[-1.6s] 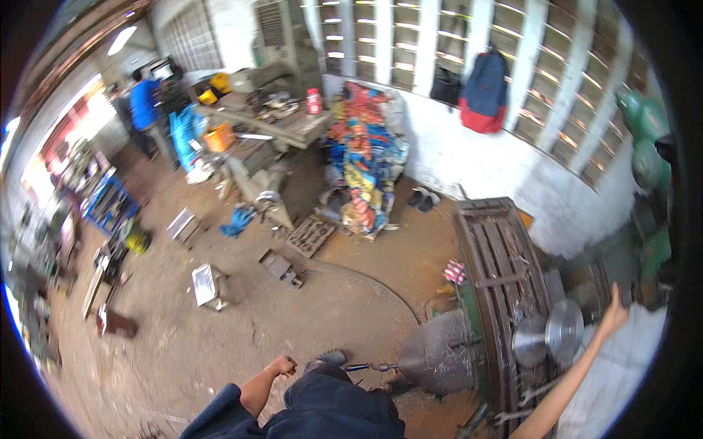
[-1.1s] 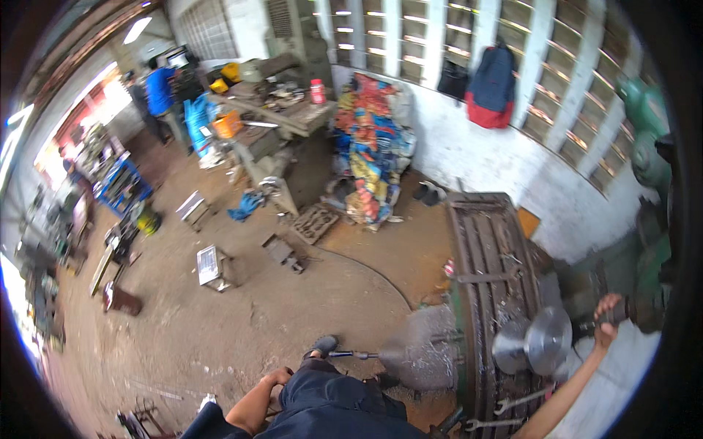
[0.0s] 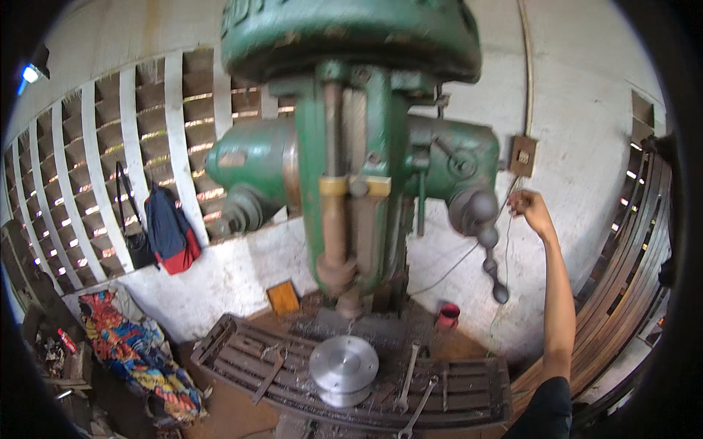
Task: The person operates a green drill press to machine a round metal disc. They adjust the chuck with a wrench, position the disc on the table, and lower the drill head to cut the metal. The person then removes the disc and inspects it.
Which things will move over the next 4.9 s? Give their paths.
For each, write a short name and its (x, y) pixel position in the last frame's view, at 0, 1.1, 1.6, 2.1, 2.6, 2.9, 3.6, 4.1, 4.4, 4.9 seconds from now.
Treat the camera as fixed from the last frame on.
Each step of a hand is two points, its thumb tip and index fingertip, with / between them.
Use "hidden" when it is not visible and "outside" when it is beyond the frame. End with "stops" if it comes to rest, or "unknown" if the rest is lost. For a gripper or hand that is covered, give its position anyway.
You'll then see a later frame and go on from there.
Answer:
hook spanner: (269, 375) (269, 375) (269, 375) (269, 375) (269, 375) (269, 375) (272, 373) (262, 389) (332, 399) (357, 362)
right hand: (516, 208)/(510, 202) (458, 94)/(449, 84) unknown

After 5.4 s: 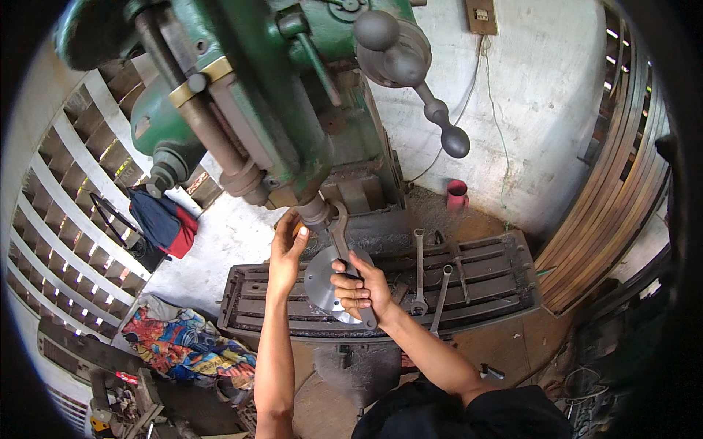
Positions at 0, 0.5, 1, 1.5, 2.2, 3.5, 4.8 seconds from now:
hook spanner: (346, 261) (351, 258) (321, 272) (328, 262) (308, 261) (307, 269) (289, 275)
shorter combination wrench: (442, 299) (442, 299) (442, 299) (442, 299) (442, 299) (448, 284) (306, 274)
left hand: (305, 229)/(295, 211) (311, 221)/(306, 215) (310, 220)/(303, 216) (311, 220)/(305, 214) (305, 255)/(314, 259) (295, 302)/(317, 297) (280, 295)/(296, 302)
right hand: (353, 251)/(345, 271) (354, 247)/(352, 266) (327, 272)/(316, 294) (333, 255)/(323, 277) (296, 278)/(284, 300) (433, 310)/(429, 298) (309, 303)/(311, 315)

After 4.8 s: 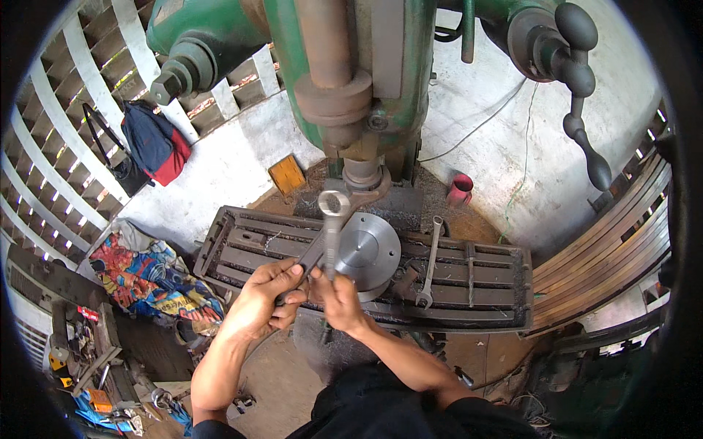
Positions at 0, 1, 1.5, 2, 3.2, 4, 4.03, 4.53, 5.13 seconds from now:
hook spanner: (319, 244) (312, 222) (305, 196) (316, 237) (283, 255) (285, 265) stops
shorter combination wrench: (332, 244) (374, 282) (308, 263) (460, 274) stops
left hand: (299, 266)/(315, 277) (270, 237)/(283, 251) (256, 200)/(255, 208) (270, 227)/(279, 231) (294, 263)/(286, 249) (354, 196)/(361, 197) stops
right hand: (324, 277)/(321, 290) (308, 257)/(300, 268) (299, 288)/(306, 300) (453, 306)/(454, 305) (341, 187)/(343, 167) (348, 196)/(374, 166) (341, 195)/(364, 164) (347, 200)/(376, 166) (343, 202)/(358, 170)

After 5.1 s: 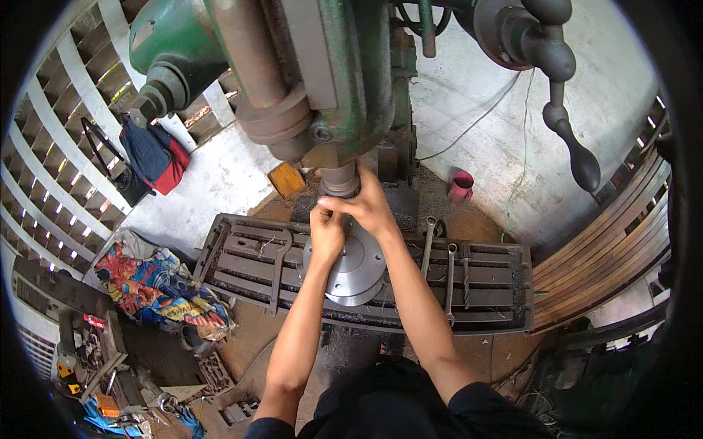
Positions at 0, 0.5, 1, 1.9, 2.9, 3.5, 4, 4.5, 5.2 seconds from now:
dark metal chuck nut: (341, 187) (342, 194) (345, 201) (381, 263) (440, 322) (434, 332) (455, 312) (468, 298) (459, 302)
metal ring collar: hidden hidden (335, 224) (310, 272) (253, 272) stops
rectangular metal block: (243, 245) (243, 245) (243, 245) (243, 245) (243, 245) (239, 245) (229, 243) (275, 230) (339, 212)
left hand: (342, 203)/(349, 203) (347, 209)/(347, 203) (351, 229)/(346, 208) (337, 293)/(327, 248) (263, 279)/(252, 261) (247, 254)/(253, 236) (208, 243)/(223, 226) (272, 238)/(274, 210) (342, 210)/(331, 193)
right hand: (325, 208)/(340, 175) (317, 198)/(359, 170) (338, 218)/(353, 185) (374, 287)/(384, 241) (426, 322)/(432, 305) (419, 332)/(423, 316) (445, 312)/(452, 301) (460, 300)/(468, 289) (451, 300)/(458, 289)

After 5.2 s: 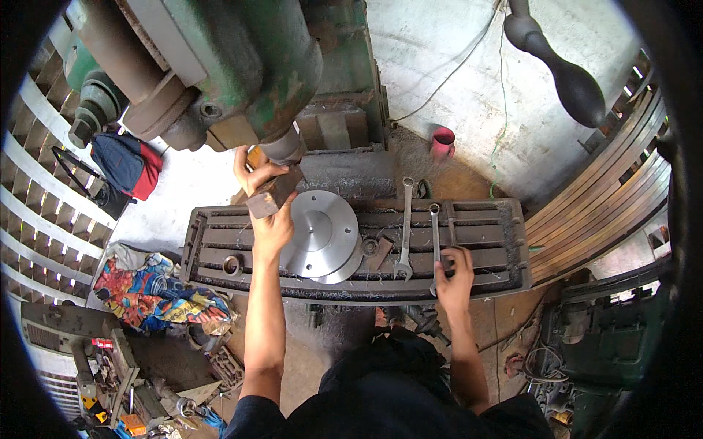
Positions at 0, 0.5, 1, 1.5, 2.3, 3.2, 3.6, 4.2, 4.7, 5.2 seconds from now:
longer combination wrench: (405, 228) (405, 228) (405, 228) (419, 222) (321, 218) (380, 286) (388, 277) (395, 275) (335, 216) (395, 253)
dark metal chuck nut: (448, 267) (404, 263) (403, 269) hidden hidden hidden hidden hidden hidden hidden
rectangular metal block: (274, 192) (263, 203) (282, 197) (272, 190) (279, 193) (294, 188) stops
left hand: (297, 186)/(282, 169) (309, 188)/(301, 165) (305, 188)/(297, 166) (299, 184)/(288, 163) (304, 187)/(300, 159) (309, 177)/(310, 154) (318, 179)/(312, 153) (308, 175)/(308, 156) stops
right hand: (439, 266)/(445, 253) (397, 273)/(408, 252) (394, 280)/(412, 248) (411, 260)/(421, 245) (351, 268)/(357, 267) (358, 298)/(362, 290) (355, 274)/(360, 275) (357, 271)/(365, 280) (360, 278)/(368, 283) (369, 284)/(379, 299)

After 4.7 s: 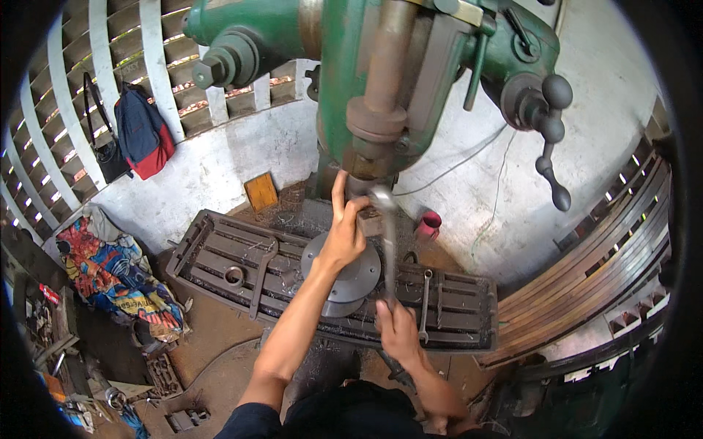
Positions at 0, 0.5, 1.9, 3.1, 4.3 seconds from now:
longer combination wrench: (389, 250) (432, 283) (472, 342) (432, 277) (410, 297)
rectangular metal block: (370, 223) (372, 219) (368, 219) (319, 225) (268, 381)
drill bit in collet: hidden hidden hidden (355, 227) (293, 357)
left hand: (359, 219)/(369, 201) (357, 220)/(368, 198) (359, 225)/(367, 201) (314, 229)/(317, 214) (276, 396)/(281, 372)
right hand: (382, 308)/(382, 315) (391, 313)/(392, 328) (402, 320)/(396, 328) (411, 313)/(407, 326) (355, 368)/(350, 342)

